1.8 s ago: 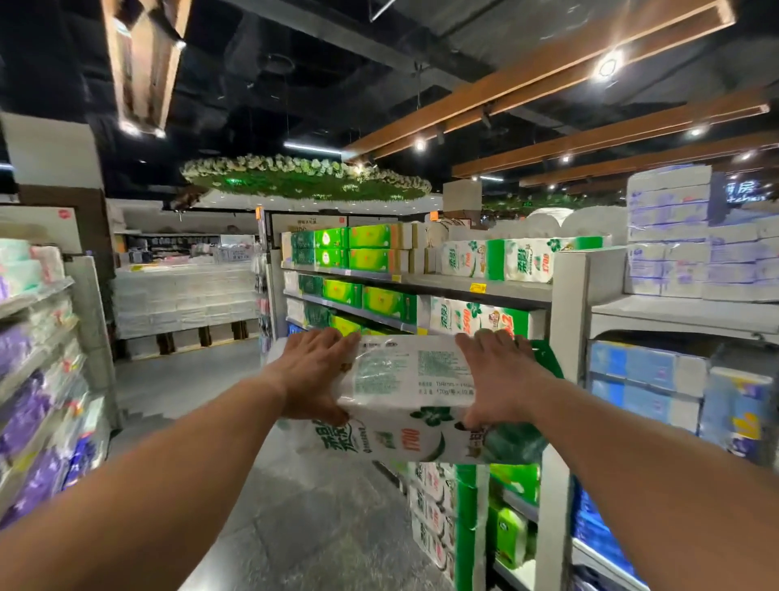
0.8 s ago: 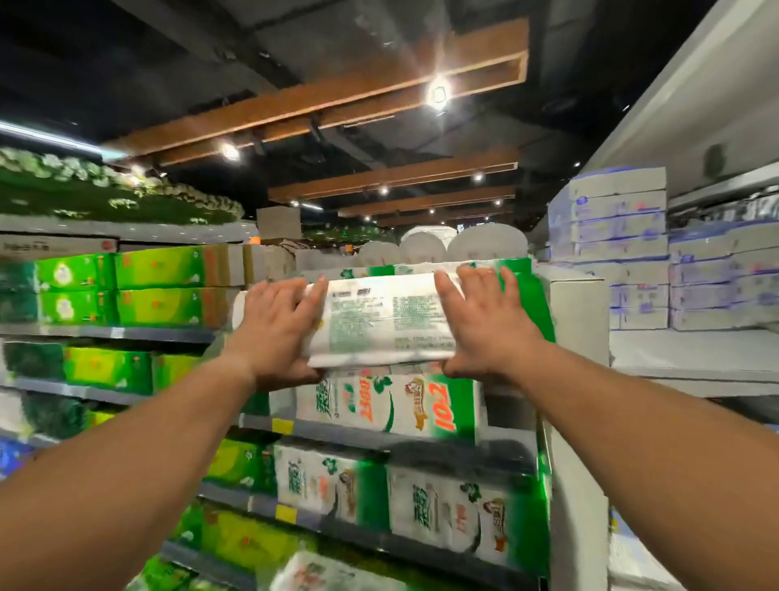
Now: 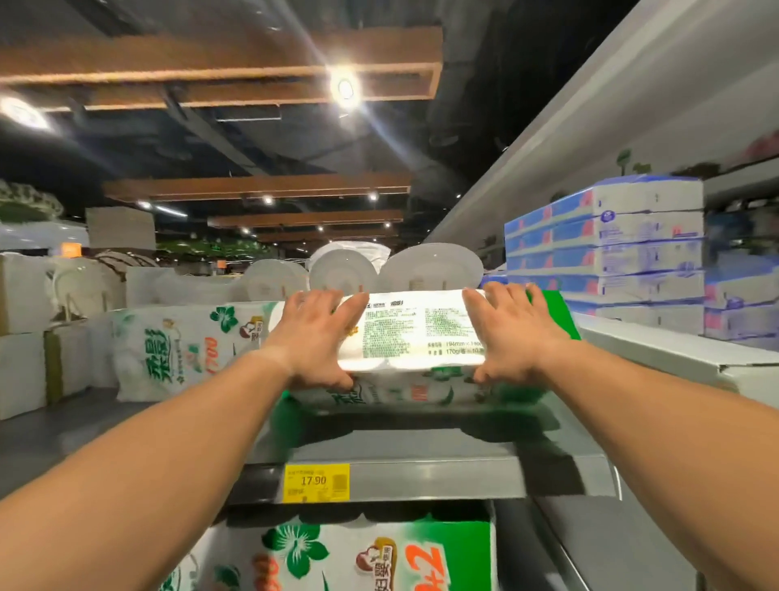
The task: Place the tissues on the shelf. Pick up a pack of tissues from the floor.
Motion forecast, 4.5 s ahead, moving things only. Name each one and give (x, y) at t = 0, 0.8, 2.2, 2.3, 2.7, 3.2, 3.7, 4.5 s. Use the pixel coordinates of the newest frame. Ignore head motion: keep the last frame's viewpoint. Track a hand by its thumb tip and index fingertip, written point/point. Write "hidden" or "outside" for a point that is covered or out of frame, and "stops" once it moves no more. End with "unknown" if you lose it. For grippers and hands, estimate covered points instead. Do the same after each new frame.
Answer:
white and green tissue pack: (416, 345) (427, 354) (404, 377) (404, 377) hidden hidden hidden hidden
left hand: (349, 384)/(364, 297) (375, 368)/(365, 311) outside outside unknown
right hand: (469, 377)/(466, 289) (462, 362)/(463, 295) outside unknown

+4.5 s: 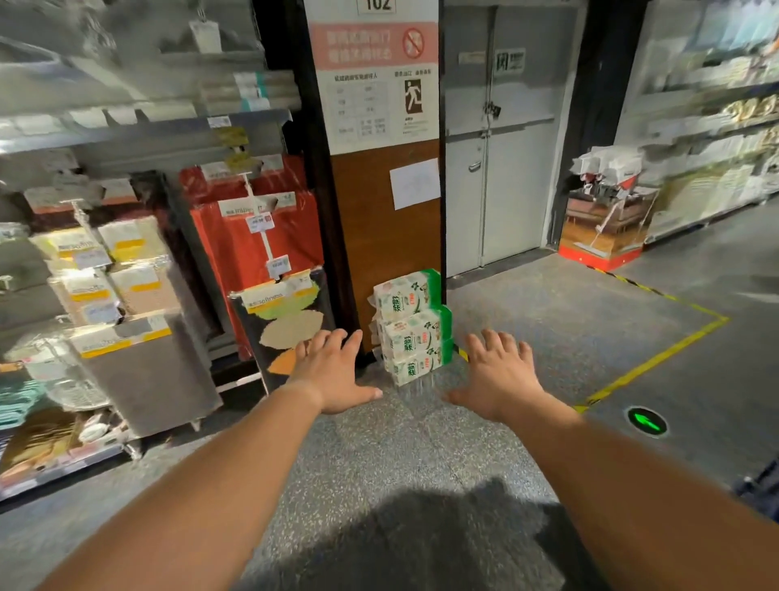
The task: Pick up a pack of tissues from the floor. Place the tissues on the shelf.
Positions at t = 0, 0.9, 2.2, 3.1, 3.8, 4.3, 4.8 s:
white and green tissue pack: (407, 294) (407, 294) (407, 286) (403, 287) (358, 270) (330, 291) (301, 419)
left hand: (384, 388)/(358, 325) (411, 281)/(396, 263) (402, 285)/(385, 275) (394, 288)/(381, 273) (373, 264)/(339, 256) (375, 274)/(326, 259) (391, 373)/(319, 372)
right hand: (439, 389)/(467, 331) (430, 280)/(444, 261) (418, 278)/(415, 263) (419, 277)/(406, 264) (376, 249)/(349, 238) (347, 255)/(306, 237) (309, 330)/(238, 327)

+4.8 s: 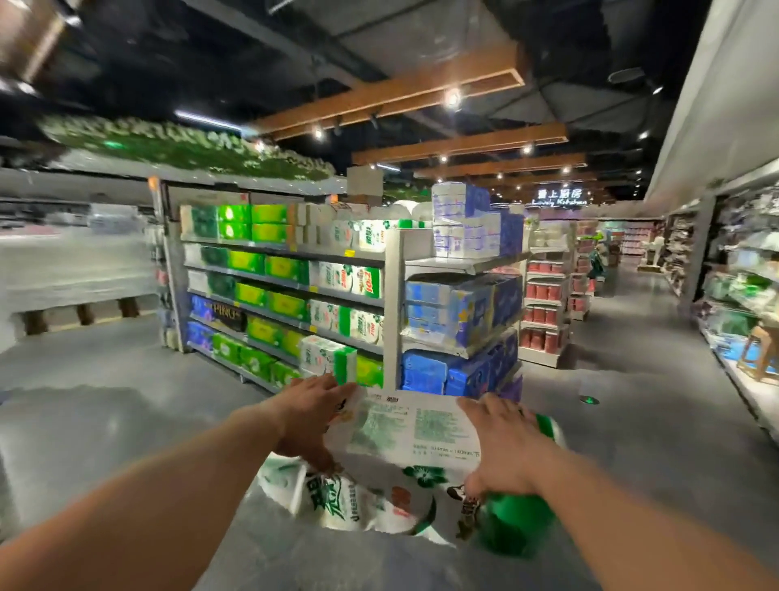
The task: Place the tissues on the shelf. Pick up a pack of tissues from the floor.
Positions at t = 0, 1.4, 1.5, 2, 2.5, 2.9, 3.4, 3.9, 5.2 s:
white and green tissue pack: (408, 463) (300, 262) (297, 258) (302, 233) (314, 222) (324, 228) (333, 233) (333, 233) hidden
left hand: (339, 471)/(357, 378) (280, 266)/(283, 244) (278, 262)/(281, 240) (285, 240)/(288, 217) (300, 229)/(301, 209) (313, 229)/(319, 213) (322, 231)/(327, 221) (325, 224)/(326, 222) (301, 263)/(320, 259)
right hand: (461, 489)/(457, 395) (316, 265)/(318, 242) (313, 262)/(315, 239) (309, 239)/(312, 218) (318, 230)/(320, 212) (327, 229)/(332, 216) (335, 227)/(344, 217) (333, 229)/(346, 218) (292, 266)/(296, 260)

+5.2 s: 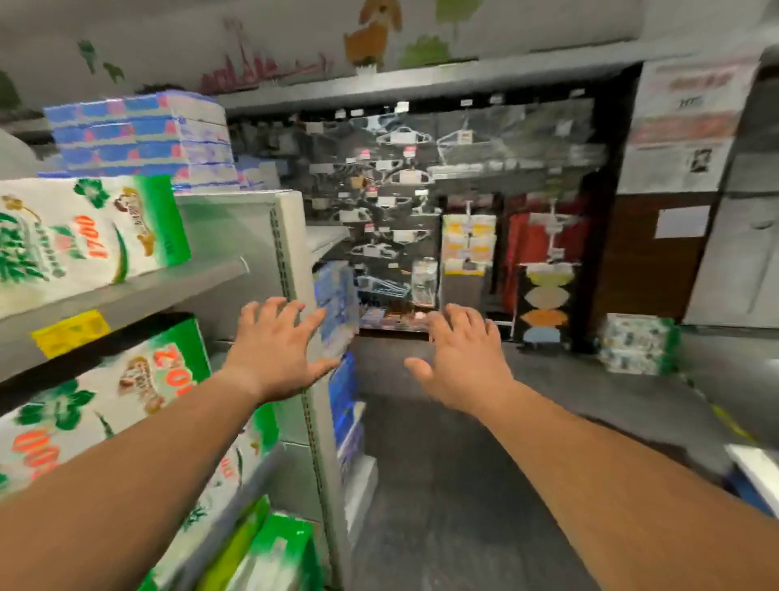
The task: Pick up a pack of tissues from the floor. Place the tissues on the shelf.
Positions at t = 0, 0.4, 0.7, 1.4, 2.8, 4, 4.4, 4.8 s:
left hand: (339, 358)/(318, 316) (608, 399)/(577, 345) (677, 434)/(638, 384) (612, 352)/(590, 333) (646, 283)/(636, 277) (660, 276)/(647, 274) (658, 300)/(643, 296) (651, 332)/(635, 322)
right hand: (406, 355)/(427, 313) (718, 412)/(748, 373) outside (664, 371)/(693, 366) (671, 283)/(688, 281) (691, 277)/(699, 275) (683, 300)/(685, 295) (667, 328)/(665, 319)

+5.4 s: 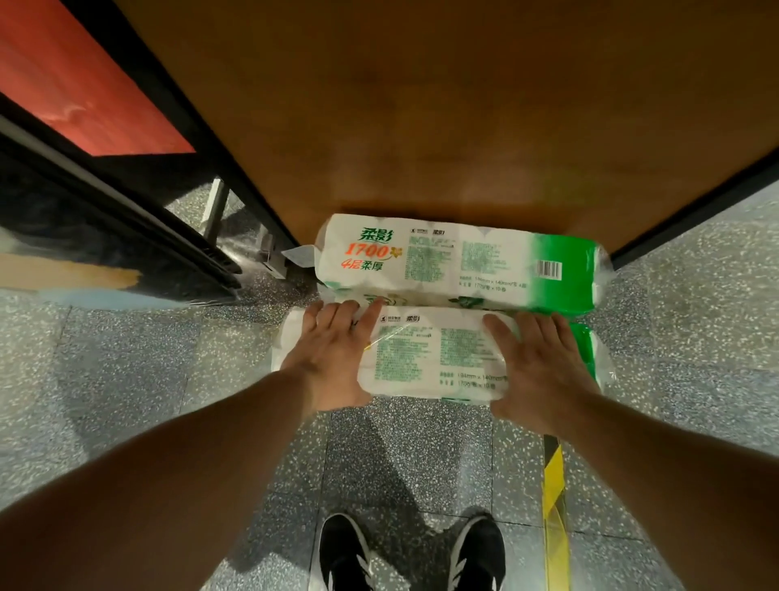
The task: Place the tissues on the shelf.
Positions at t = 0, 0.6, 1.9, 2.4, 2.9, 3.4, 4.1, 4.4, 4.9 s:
white and green tissue pack: (436, 353) (170, 385) hidden hidden hidden hidden hidden hidden hidden
left hand: (376, 397)/(374, 293) outside unknown
right hand: (489, 413)/(489, 317) outside/(211, 279) unknown

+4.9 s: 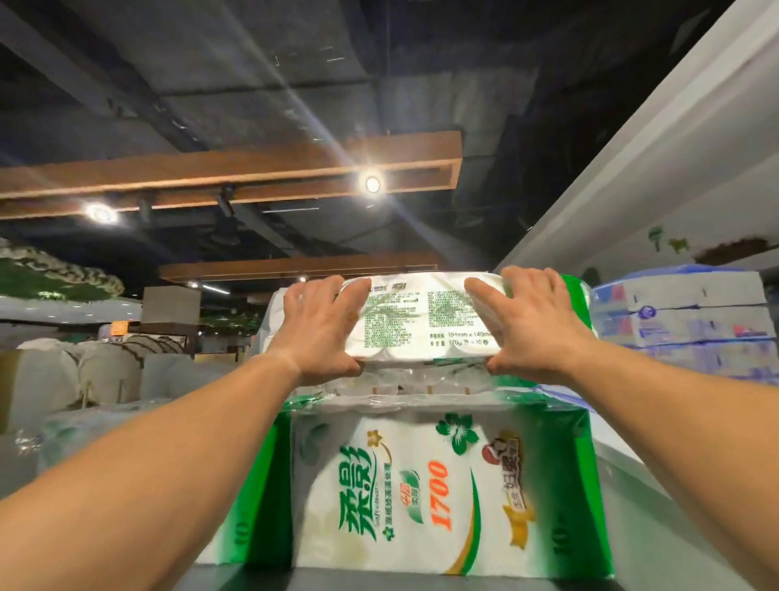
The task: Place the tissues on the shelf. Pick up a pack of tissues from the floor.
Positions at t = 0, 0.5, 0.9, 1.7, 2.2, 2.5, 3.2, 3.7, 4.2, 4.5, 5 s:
white and green tissue pack: (424, 327) (421, 340) (421, 349) (433, 350) (421, 347) (421, 347) (421, 347) hidden hidden hidden hidden
left hand: (359, 367)/(367, 292) (371, 336)/(370, 286) (390, 324)/(372, 300) (399, 328)/(382, 312) (368, 339)/(359, 288) (376, 352)/(362, 289) outside/(688, 339) unknown
right hand: (479, 364)/(467, 277) (462, 334)/(449, 281) (462, 321)/(461, 294) (467, 349)/(472, 298) (450, 344)/(459, 282) (417, 368)/(429, 307) outside unknown

